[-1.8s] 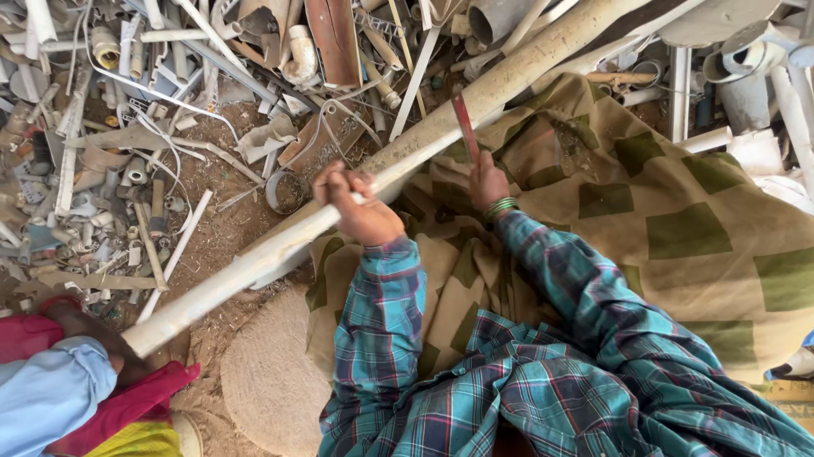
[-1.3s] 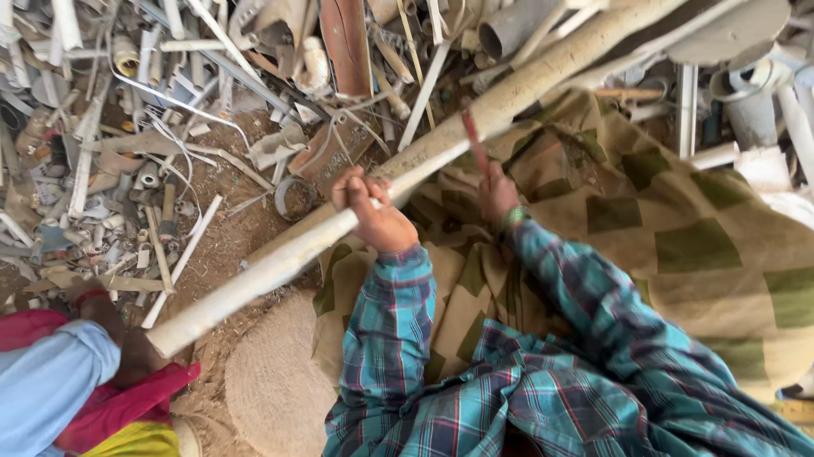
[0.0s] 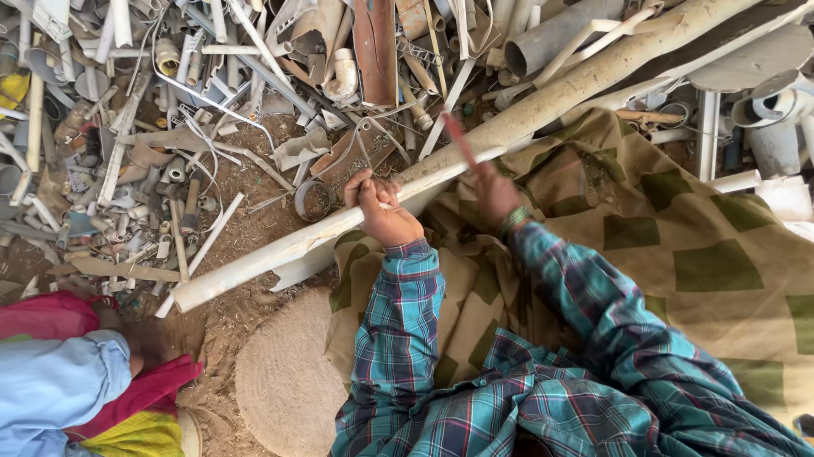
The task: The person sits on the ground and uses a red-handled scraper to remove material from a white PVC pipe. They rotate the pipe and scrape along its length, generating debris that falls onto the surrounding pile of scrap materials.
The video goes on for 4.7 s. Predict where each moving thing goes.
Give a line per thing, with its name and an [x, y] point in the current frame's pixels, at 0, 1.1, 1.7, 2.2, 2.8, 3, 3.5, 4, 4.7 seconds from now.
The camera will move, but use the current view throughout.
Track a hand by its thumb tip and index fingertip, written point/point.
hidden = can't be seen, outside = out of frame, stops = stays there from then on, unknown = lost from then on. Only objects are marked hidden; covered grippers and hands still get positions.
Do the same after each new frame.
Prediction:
narrow white PVC pipe: [338, 223] [325, 231] [323, 230] [340, 237] [321, 225] [321, 223] [324, 222] [319, 222] [325, 226]
red-handled scraper: [459, 140] [454, 134] [455, 131] [458, 133] [421, 146] [415, 150] [419, 141] [408, 147] [461, 130]
left hand: [368, 181]/[369, 175] [351, 182]/[353, 175] [363, 178]/[368, 173] [384, 176]/[394, 173] [356, 173]/[364, 166] [342, 177]/[346, 169] [355, 173]/[361, 166] [342, 172]/[346, 164] [370, 172]/[380, 170]
right hand: [477, 179]/[482, 171] [465, 167]/[469, 165] [468, 162]/[470, 159] [478, 173]/[475, 159] [455, 188]/[456, 181] [447, 187]/[449, 183] [451, 180]/[454, 173] [439, 185]/[441, 172] [472, 158]/[476, 155]

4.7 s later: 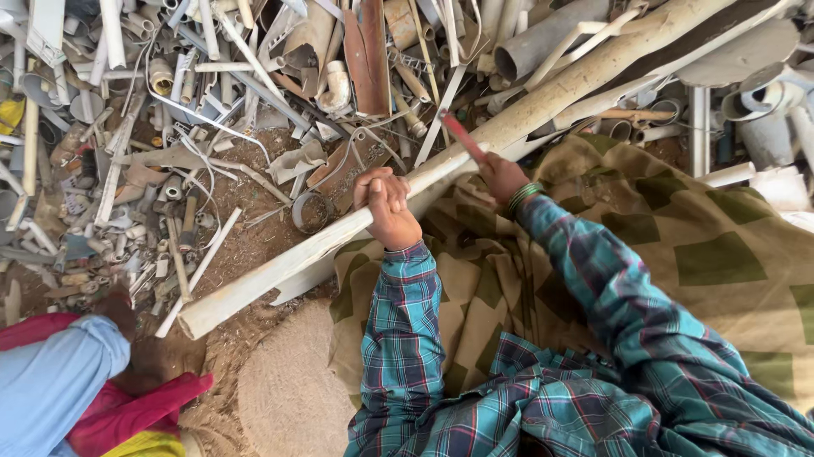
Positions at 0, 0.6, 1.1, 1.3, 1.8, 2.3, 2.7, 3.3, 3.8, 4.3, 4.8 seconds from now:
narrow white PVC pipe: [336, 235] [326, 230] [346, 223] [345, 221] [329, 230] [328, 229] [333, 227] [331, 231] stops
red-handled scraper: [463, 138] [450, 138] [417, 158] [449, 145] [439, 147] [461, 142] [458, 147] [466, 151] [449, 149] stops
left hand: [378, 180]/[388, 178] [350, 181]/[356, 172] [354, 183]/[353, 177] [352, 183]/[350, 176] [334, 190]/[341, 181] [343, 185]/[344, 180] [343, 186]/[346, 183] [357, 180]/[360, 177] [363, 181]/[371, 178] stops
right hand: [476, 165]/[479, 163] [464, 179]/[467, 159] [442, 200]/[446, 196] [462, 192]/[463, 184] [455, 185]/[461, 184] [468, 186]/[475, 175] [469, 181]/[476, 174] [475, 180]/[477, 174] [472, 189]/[474, 180] stops

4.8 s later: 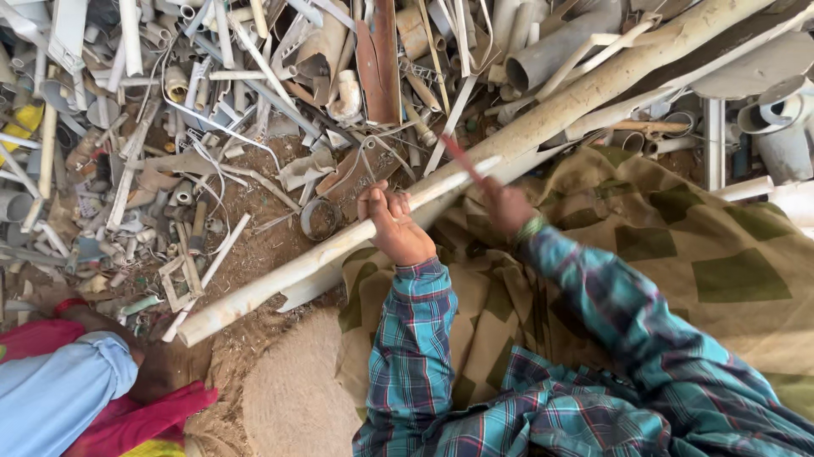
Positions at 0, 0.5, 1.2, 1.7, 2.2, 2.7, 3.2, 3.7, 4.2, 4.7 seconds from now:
red-handled scraper: [462, 159] [442, 155] [439, 152] [450, 146] [472, 151] [457, 147] [453, 150] [458, 152] [428, 159] [440, 161]
left hand: [372, 189]/[380, 188] [370, 191]/[379, 189] [361, 196]/[366, 193] [353, 201]/[357, 196] [362, 200]/[365, 200] [364, 194]/[370, 192] [361, 195]/[368, 192] [364, 193]/[370, 192] [355, 195]/[356, 195] [352, 195]/[351, 197]
right hand: [478, 194]/[482, 186] [466, 191]/[472, 186] [469, 182]/[473, 176] [464, 185]/[471, 182] [480, 178]/[486, 179] [473, 176]/[477, 173] [467, 188]/[465, 193] [471, 184]/[469, 188] [450, 199]/[451, 199] [455, 198]/[459, 199]

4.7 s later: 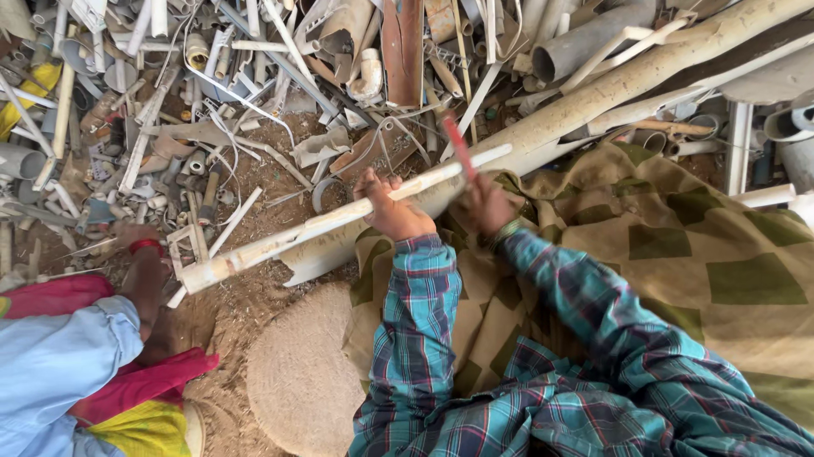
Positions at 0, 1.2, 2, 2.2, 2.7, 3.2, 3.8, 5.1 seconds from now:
narrow white PVC pipe: [346, 213] [358, 220] [354, 218] [362, 217] [371, 213] [361, 218] [354, 219] [365, 224]
red-handled scraper: [459, 149] [474, 145] [462, 156] [435, 164] [446, 168] [498, 153] [435, 165] [492, 134]
left hand: [371, 174]/[370, 177] [399, 170]/[400, 167] [391, 172]/[391, 168] [395, 172]/[397, 170] [393, 169]/[397, 167] [391, 169]/[399, 166] [385, 169]/[396, 166] [401, 172]/[414, 167]
right hand: [471, 187]/[475, 188] [478, 194]/[483, 185] [477, 196]/[480, 192] [458, 208]/[465, 206] [463, 211]/[470, 206] [498, 185]/[503, 181] [459, 209]/[466, 204] [499, 167]/[502, 158]

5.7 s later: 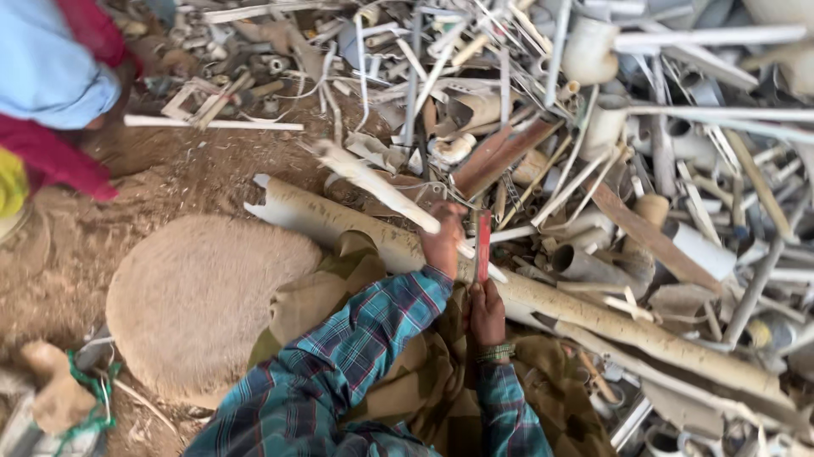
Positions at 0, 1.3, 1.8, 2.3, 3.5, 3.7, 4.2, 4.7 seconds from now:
narrow white PVC pipe: [404, 207] [397, 189] [427, 179] [402, 190] [401, 190] [408, 194] stops
red-handled scraper: [482, 246] [491, 230] [489, 218] [495, 226] [518, 257] [505, 230] [519, 260] [520, 264]
left hand: [454, 212]/[458, 215] [452, 203]/[457, 206] [469, 211]/[472, 215] [448, 196]/[445, 195] [460, 202]/[462, 199] [465, 206]/[467, 205] stops
right hand: [477, 285]/[470, 293] [491, 266]/[488, 269] [487, 258]/[484, 260] [479, 264]/[501, 246] [508, 277]/[521, 254] [498, 269]/[512, 242] [510, 276]/[523, 258] [509, 280]/[523, 254]

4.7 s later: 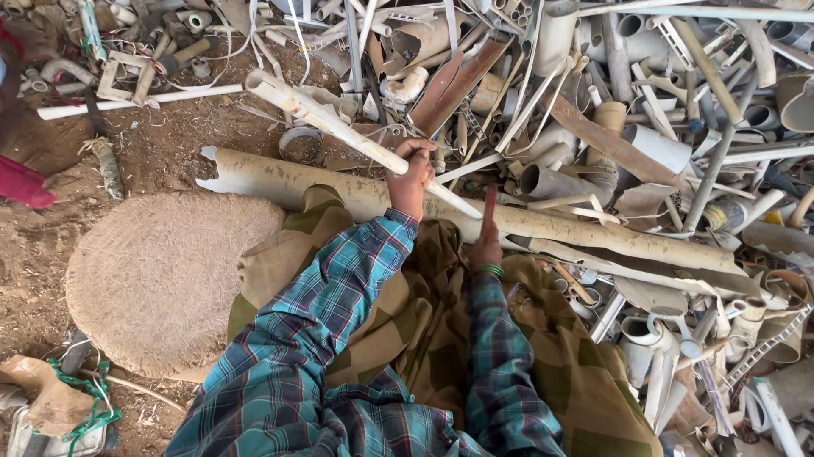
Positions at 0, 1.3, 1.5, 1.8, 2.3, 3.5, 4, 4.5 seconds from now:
narrow white PVC pipe: [365, 146] [365, 147] [372, 147] [366, 142] [368, 144] [377, 143] [380, 144] [384, 149]
red-handled scraper: [488, 213] [463, 173] [449, 159] [470, 189] [466, 186] [470, 189] [470, 189] [467, 181]
left hand: [427, 156]/[430, 155] [422, 150]/[424, 148] [426, 153]/[427, 148] [421, 152]/[425, 147] [419, 153]/[420, 146] [431, 157]/[436, 148] [435, 157]/[440, 147] [442, 163]/[449, 163]
right hand: [480, 231]/[491, 203] [459, 211]/[469, 190] [444, 209]/[458, 185] [461, 220]/[472, 199] stops

